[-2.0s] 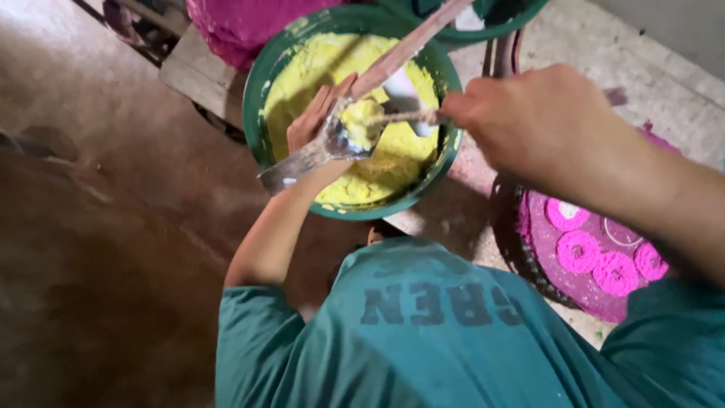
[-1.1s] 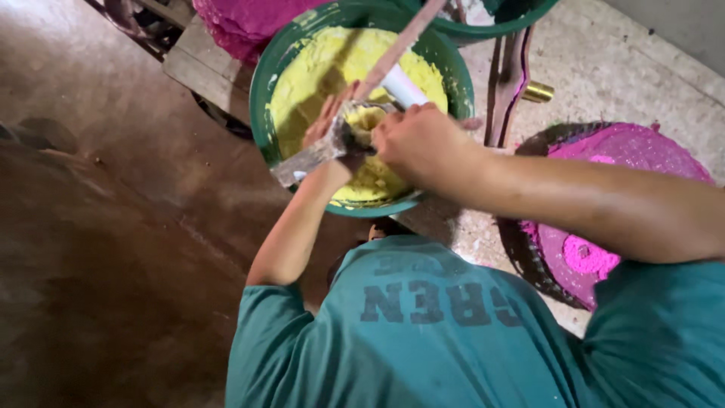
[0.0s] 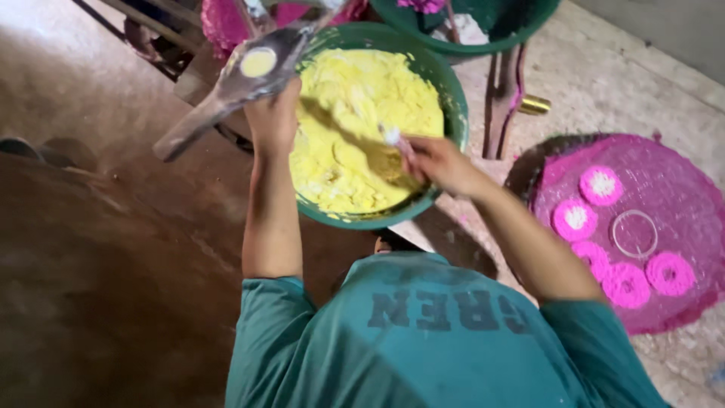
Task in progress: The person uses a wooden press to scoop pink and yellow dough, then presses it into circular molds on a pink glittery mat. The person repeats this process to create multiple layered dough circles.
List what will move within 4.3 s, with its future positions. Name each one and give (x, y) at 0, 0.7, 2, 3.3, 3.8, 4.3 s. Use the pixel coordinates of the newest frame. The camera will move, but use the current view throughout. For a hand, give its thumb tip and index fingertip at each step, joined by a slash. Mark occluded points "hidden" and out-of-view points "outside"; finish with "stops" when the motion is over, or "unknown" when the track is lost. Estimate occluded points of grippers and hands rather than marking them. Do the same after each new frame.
wooden dough press with yellow residue: (258, 66) (687, 277) (673, 271) outside outside outside
wooden-handled spoon for yellow dough: (399, 142) (439, 145) stops
left hand: (301, 75)/(289, 65) (658, 295)/(655, 261) (612, 162)/(627, 175) unknown
right hand: (407, 151)/(396, 124) outside (723, 309)/(671, 333) outside/(723, 340) outside outside

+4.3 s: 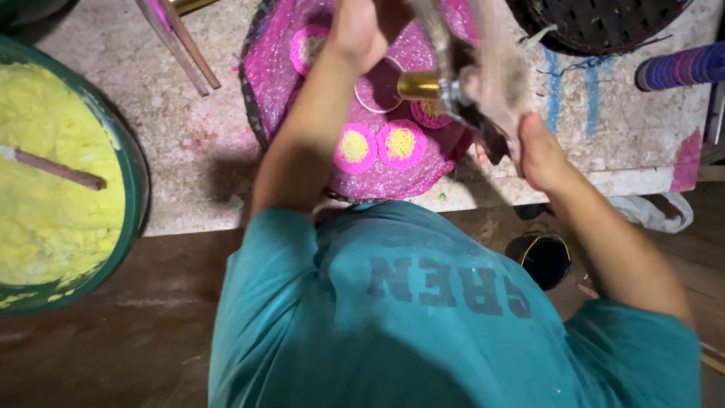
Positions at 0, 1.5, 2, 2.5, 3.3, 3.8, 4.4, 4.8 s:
wooden dough press with yellow residue: (478, 82) (399, 63) (378, 59) (446, 18) (598, 100) (460, 262) (45, 360) outside
wooden-handled spoon for yellow dough: (51, 168) (51, 168) (51, 168) (51, 168) (51, 168) (51, 168) (51, 168) (21, 176)
white plastic ring mold: (379, 85) (379, 85) (379, 85) (379, 85) (407, 33) (387, 23) stops
left hand: outside/(412, 12) (283, 9)/(315, 25) unknown
right hand: (537, 115)/(481, 133) (441, 67)/(455, 102) (418, 71)/(432, 106) (482, 31)/(489, 62) (597, 162)/(562, 133) (519, 241)/(533, 186) (57, 227)/(27, 247) (33, 205)/(34, 178)

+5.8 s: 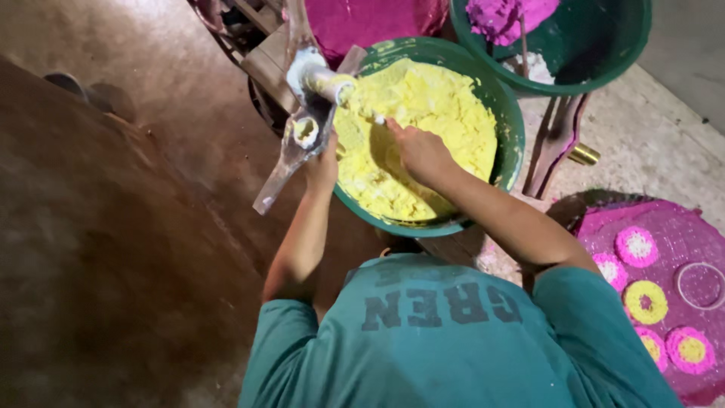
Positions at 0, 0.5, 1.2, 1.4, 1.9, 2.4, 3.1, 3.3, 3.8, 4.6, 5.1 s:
wooden dough press with yellow residue: (308, 119) (368, 127) (377, 144) (399, 152) (396, 155) (393, 145) (363, 113) (378, 112) (318, 64) (665, 383) outside
wooden-handled spoon for yellow dough: (387, 122) (494, 144) (450, 149) (429, 161) (428, 172) (423, 158) (428, 174) (466, 134) (446, 161) (481, 167) (481, 167)
left hand: (332, 133)/(314, 117) (385, 136)/(370, 97) (398, 164)/(392, 128) (420, 174)/(413, 135) (417, 175)/(417, 133) (416, 157)/(410, 106) (390, 109)/(374, 73) (397, 114)/(377, 66) (348, 85)/(345, 69) (647, 382)/(659, 362) (702, 331)/outside
right hand: (407, 145)/(390, 117) (521, 155)/(498, 145) (536, 168)/(512, 154) (453, 178)/(440, 162) (477, 191)/(458, 177) (471, 184)/(458, 158) (438, 191)/(434, 165) (467, 157)/(465, 134) (454, 169)/(446, 150) outside outside

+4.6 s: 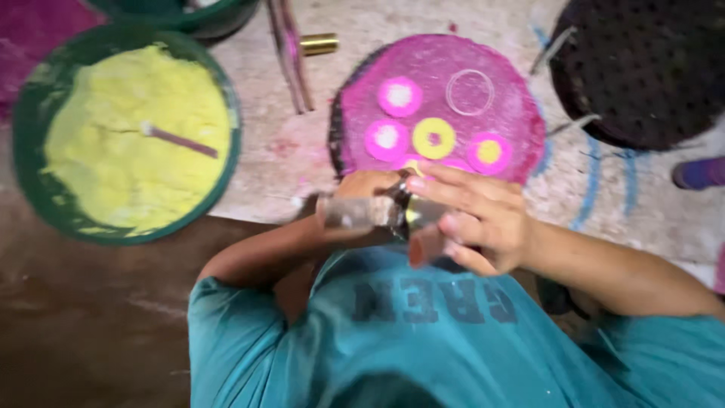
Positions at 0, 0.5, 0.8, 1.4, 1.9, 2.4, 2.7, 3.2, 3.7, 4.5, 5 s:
wooden dough press with yellow residue: (402, 213) (552, 162) (614, 171) (621, 121) (635, 143) (619, 123) (611, 120) (461, 144) (463, 97) (443, 82) (453, 95)
white plastic ring mold: (470, 92) (470, 92) (470, 92) (470, 92) (470, 92) (470, 92) (415, 120) (420, 109) stops
round tray with pink glittery mat: (436, 125) (436, 125) (433, 132) (458, 131) (458, 129) (453, 112) stops
left hand: (417, 213)/(423, 187) (462, 124)/(487, 81) (362, 61)/(373, 50) (388, 196)/(376, 169) (375, 163)/(375, 144) (416, 170)/(375, 116) (424, 148)/(398, 83) (388, 42)/(450, 24) (370, 37)/(385, 34) unknown
right hand: (452, 232)/(434, 198) (567, 248)/(528, 197) (599, 254)/(566, 190) (603, 205)/(569, 143) (609, 212)/(581, 160) (595, 195)/(569, 146) (582, 194)/(561, 145) (529, 166)/(469, 181) (515, 104)/(500, 143) (476, 95)/(479, 120) (493, 102)/(495, 140)

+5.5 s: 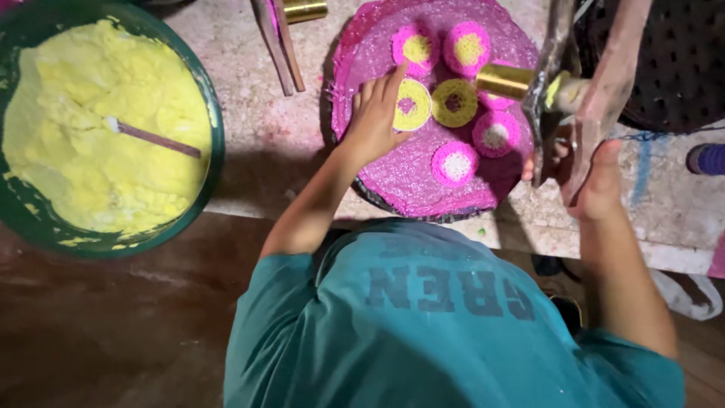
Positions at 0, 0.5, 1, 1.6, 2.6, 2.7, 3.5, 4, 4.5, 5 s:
wooden dough press with yellow residue: (572, 93) (596, 107) (454, 135) (420, 116) (428, 123) (447, 116) (580, 128) (581, 64) outside outside
white plastic ring mold: (408, 104) (406, 138) (397, 149) (397, 149) (397, 149) (397, 149) (403, 148) (297, 124) (310, 163) (311, 161)
left hand: (412, 138)/(401, 60) (408, 173)/(391, 101) (336, 46)/(407, 37) (299, 52)/(327, 60) (330, 58)/(349, 70) (348, 59)/(375, 61) (408, 178)/(399, 122) (326, 153)/(272, 113) (320, 176)/(287, 146) (297, 168)/(274, 142)
right hand: (623, 146)/(555, 150) (643, 174)/(555, 161) (516, 150)/(473, 173) (457, 122)/(465, 169) (466, 128)/(478, 163) (487, 122)/(497, 154) (611, 187)/(544, 178) (611, 120)/(552, 116) outside outside

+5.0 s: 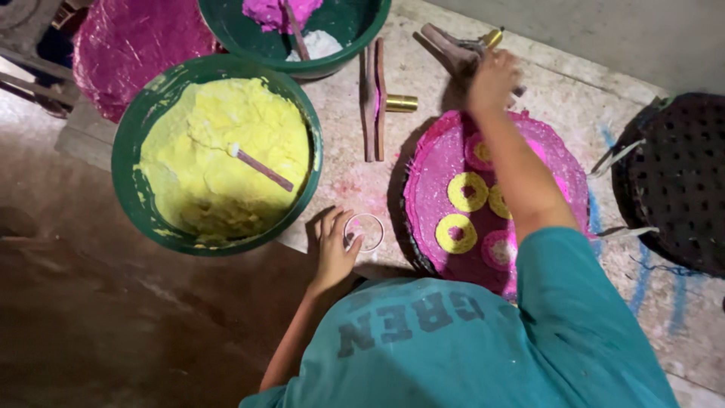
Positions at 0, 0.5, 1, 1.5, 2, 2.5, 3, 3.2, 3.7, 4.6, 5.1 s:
wooden dough press with pink residue: (375, 102) (375, 79) (510, 166) (506, 167) (525, 168) (396, 360) (121, 169) (110, 58) outside outside outside
white plastic ring mold: (364, 232) (353, 217) stops
wooden-handled spoon for pink dough: (296, 32) (296, 32) (296, 32) (296, 32) (296, 32) (296, 32) (296, 32) (299, 23) (307, 1) outside (274, 1)
left hand: (362, 240)/(352, 213) (386, 196)/(384, 173) (468, 85)/(476, 100) (474, 102)/(473, 119) (492, 192)/(506, 150) (390, 350)/(411, 325) (124, 250)/(145, 235) (122, 110)/(143, 102) outside outside outside
right hand: (467, 76)/(480, 54) (372, 103)/(396, 90) (540, 190)/(519, 210) (536, 192)/(530, 198) (546, 215)/(530, 208) (437, 358)/(428, 321) (241, 129)/(226, 113) outside outside outside outside

